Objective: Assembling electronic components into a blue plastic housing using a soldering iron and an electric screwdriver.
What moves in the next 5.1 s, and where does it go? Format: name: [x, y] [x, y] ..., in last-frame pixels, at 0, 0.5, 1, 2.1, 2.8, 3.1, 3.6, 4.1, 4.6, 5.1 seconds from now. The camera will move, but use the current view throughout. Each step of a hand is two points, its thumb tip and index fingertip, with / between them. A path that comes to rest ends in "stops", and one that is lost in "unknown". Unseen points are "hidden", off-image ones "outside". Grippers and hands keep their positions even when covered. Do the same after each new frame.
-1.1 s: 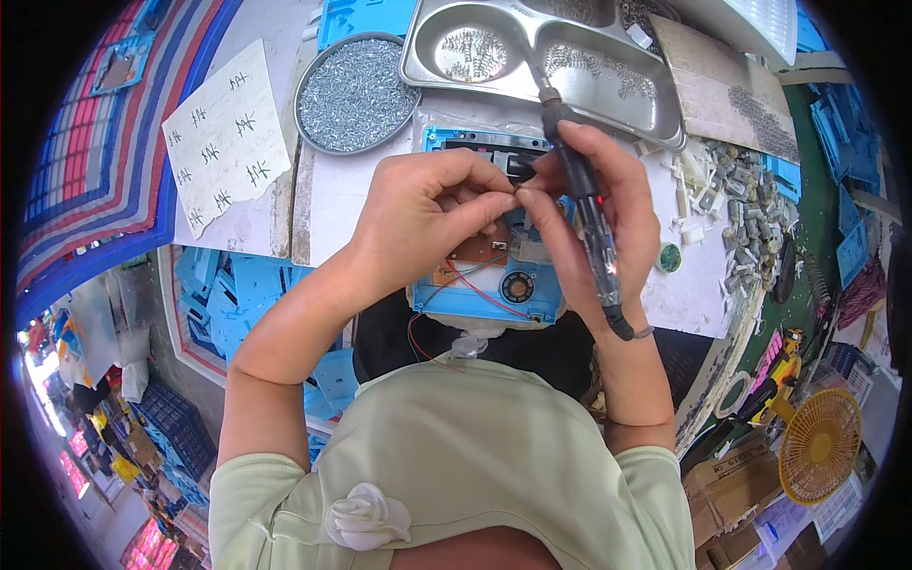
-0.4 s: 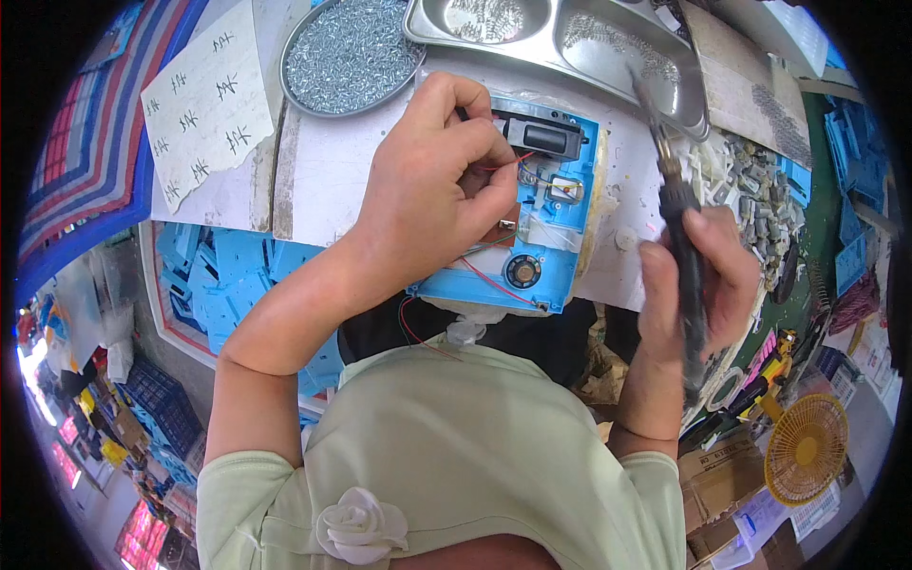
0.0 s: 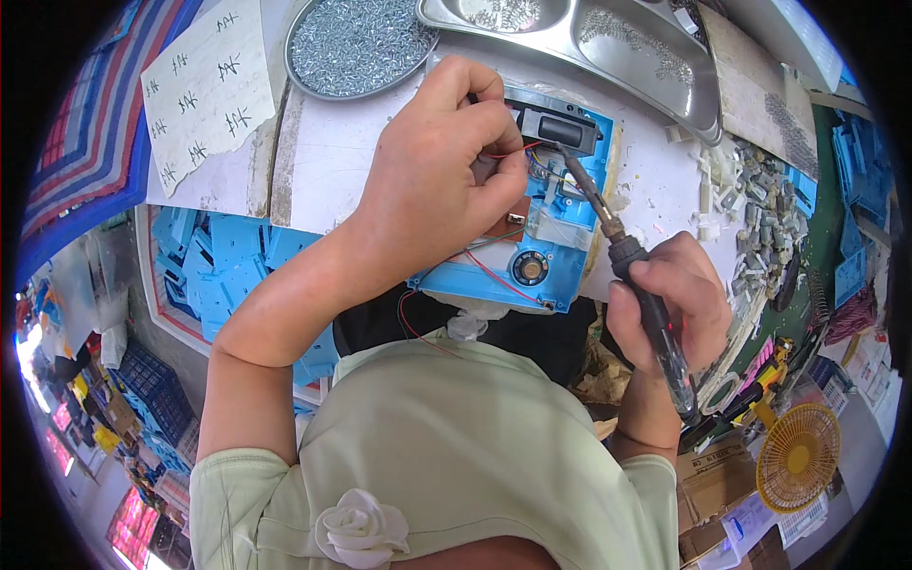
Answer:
black soldering iron: [631, 265] [617, 257] [626, 257] [615, 247] [617, 249] [623, 257] [631, 265] [633, 267] [617, 253] [616, 248]
right hand: [605, 273]/[637, 261] [590, 263]/[615, 253] [607, 264]/[628, 252] [595, 254]/[617, 238] [596, 255]/[617, 243] [601, 261]/[623, 251] [611, 269]/[634, 259] [610, 272]/[637, 263] [594, 259]/[617, 246] [594, 252]/[617, 238]

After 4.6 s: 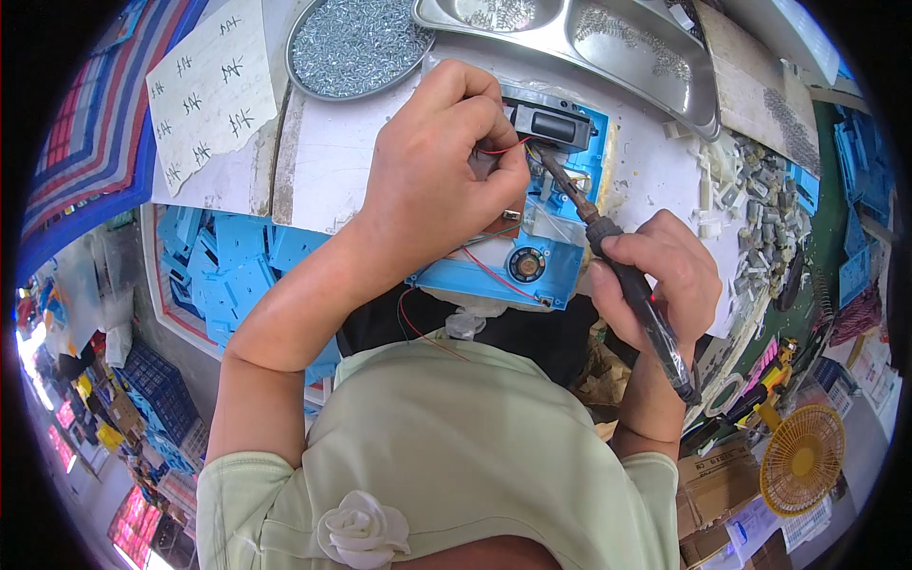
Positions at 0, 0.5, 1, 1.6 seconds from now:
black soldering iron: [613, 248] [612, 243] [621, 255] [636, 267]
right hand: [591, 255]/[613, 240] [591, 248]/[612, 232] [599, 262]/[624, 245] [612, 273]/[642, 259]

